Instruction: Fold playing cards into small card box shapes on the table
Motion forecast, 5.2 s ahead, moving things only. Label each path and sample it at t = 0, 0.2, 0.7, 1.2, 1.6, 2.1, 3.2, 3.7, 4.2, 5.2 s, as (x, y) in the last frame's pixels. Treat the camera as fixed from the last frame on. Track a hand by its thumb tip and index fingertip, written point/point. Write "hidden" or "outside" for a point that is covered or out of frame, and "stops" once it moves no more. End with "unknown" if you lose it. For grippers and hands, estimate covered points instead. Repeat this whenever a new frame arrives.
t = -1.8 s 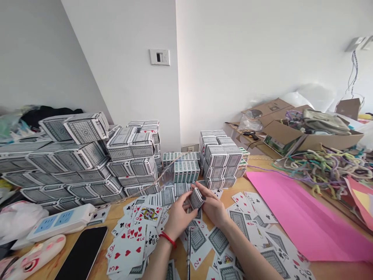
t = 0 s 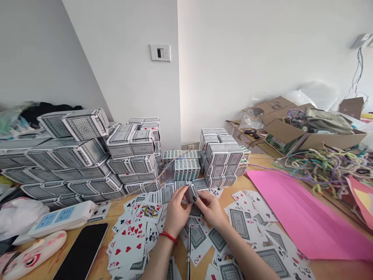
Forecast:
left hand: (189, 203)/(189, 187) (188, 202)/(190, 187) (189, 205)/(192, 188) (191, 208)/(197, 190) (191, 200)/(187, 186) (190, 198)/(189, 203) (181, 194)/(182, 190) (181, 194)/(182, 192) (183, 196)/(184, 193) (183, 193)/(183, 202)
right hand: (196, 197)/(195, 203) (196, 199)/(193, 200) (197, 199)/(194, 204) (199, 199)/(197, 199) (195, 201)/(195, 196) (193, 208)/(193, 204) (205, 189)/(205, 183) (195, 202)/(192, 200) (202, 197)/(195, 190) (203, 186)/(199, 188)

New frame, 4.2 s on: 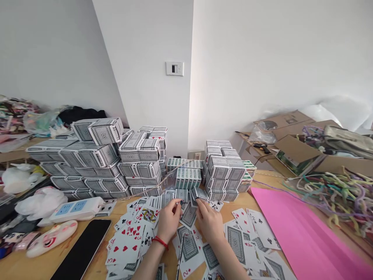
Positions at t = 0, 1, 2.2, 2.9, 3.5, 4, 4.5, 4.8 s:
eight of clubs playing card: hidden (186, 200) (177, 192) (187, 207) (188, 208) stops
black clubs playing card: hidden (195, 203) (190, 199) (195, 201) (196, 202) (196, 202) (180, 205) (181, 205)
left hand: (181, 205)/(183, 202) (181, 202)/(181, 210) (175, 201)/(173, 205) (180, 204)/(176, 214) (181, 205)/(185, 202) (179, 203)/(182, 201) (179, 204)/(184, 206) (181, 204)/(186, 206)
right hand: (200, 209)/(194, 200) (202, 198)/(198, 199) (196, 202)/(196, 206) (194, 205)/(193, 212) (195, 204)/(198, 214) (195, 204)/(198, 214) (197, 204)/(198, 214) (197, 204)/(196, 211)

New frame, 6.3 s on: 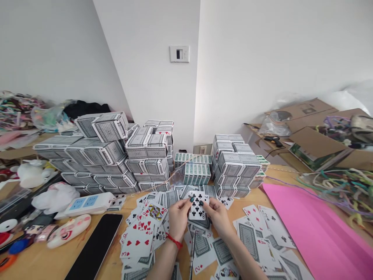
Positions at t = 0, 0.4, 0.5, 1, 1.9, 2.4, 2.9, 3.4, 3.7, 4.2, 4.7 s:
left hand: (191, 201)/(193, 203) (188, 201)/(187, 209) (188, 201)/(188, 208) (188, 202)/(189, 215) (192, 204)/(190, 215) (190, 203)/(188, 216) (188, 202)/(189, 208) (188, 202)/(187, 211) (188, 202)/(186, 212) (192, 207)/(193, 208) (195, 208)/(197, 207)
right hand: (204, 202)/(210, 212) (200, 206)/(200, 211) (199, 207)/(197, 210) (197, 210)/(200, 215) (203, 204)/(203, 208) (199, 207)/(203, 212) (202, 204)/(207, 215) (203, 203)/(206, 213) (203, 204)/(204, 211) (201, 202)/(201, 209) (202, 204)/(201, 208)

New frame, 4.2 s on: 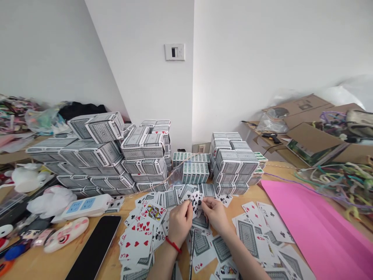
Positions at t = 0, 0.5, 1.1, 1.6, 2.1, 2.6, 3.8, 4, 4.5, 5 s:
eight of clubs playing card: (195, 203) (197, 204) (195, 205) (196, 208) (190, 206) (188, 210) (190, 210) (195, 204) (197, 206) (197, 207)
left hand: (191, 206)/(192, 207) (194, 207)/(196, 206) (189, 204)/(190, 214) (191, 205)/(189, 214) (197, 206)/(193, 202) (192, 202)/(190, 200) (193, 201)/(191, 193) (186, 196)/(192, 193) (191, 202)/(191, 194) (192, 202)/(192, 194)
right hand: (200, 201)/(200, 208) (201, 203)/(200, 207) (203, 206)/(202, 210) (199, 206)/(205, 211) (196, 210)/(200, 215) (194, 212)/(196, 219) (194, 209)/(200, 214) (200, 203)/(202, 205) (203, 201)/(200, 200) (204, 200)/(204, 206)

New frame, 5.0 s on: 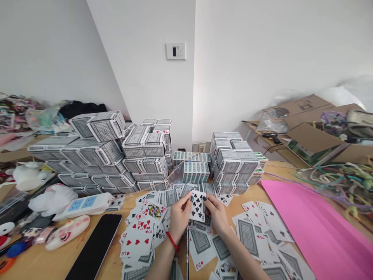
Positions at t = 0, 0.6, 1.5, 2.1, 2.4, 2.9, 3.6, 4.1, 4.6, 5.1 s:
eight of clubs playing card: (198, 206) (197, 208) (199, 211) (197, 212) (197, 212) (196, 206) (191, 209) (194, 197) (195, 205) (196, 210)
left hand: (192, 201)/(193, 193) (191, 201)/(192, 194) (193, 204)/(193, 204) (189, 204)/(193, 204) (190, 204)/(195, 205) (193, 202)/(195, 194) (191, 201)/(193, 204) (192, 199)/(192, 201) (191, 200)/(194, 200) (192, 202)/(197, 199)
right hand: (204, 199)/(204, 205) (204, 200)/(204, 206) (205, 203)/(200, 200) (204, 203)/(201, 203) (201, 202)/(203, 207) (201, 201)/(199, 204) (199, 207)/(196, 211) (204, 198)/(203, 202) (202, 199)/(200, 203) (200, 203)/(201, 208)

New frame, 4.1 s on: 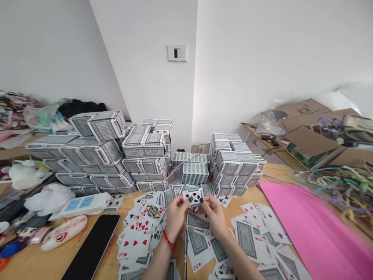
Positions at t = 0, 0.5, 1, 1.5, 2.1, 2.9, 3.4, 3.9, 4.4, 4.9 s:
eight of clubs playing card: (193, 198) (194, 206) (195, 212) (196, 203) (195, 206) (195, 209) (195, 211) (195, 209) stops

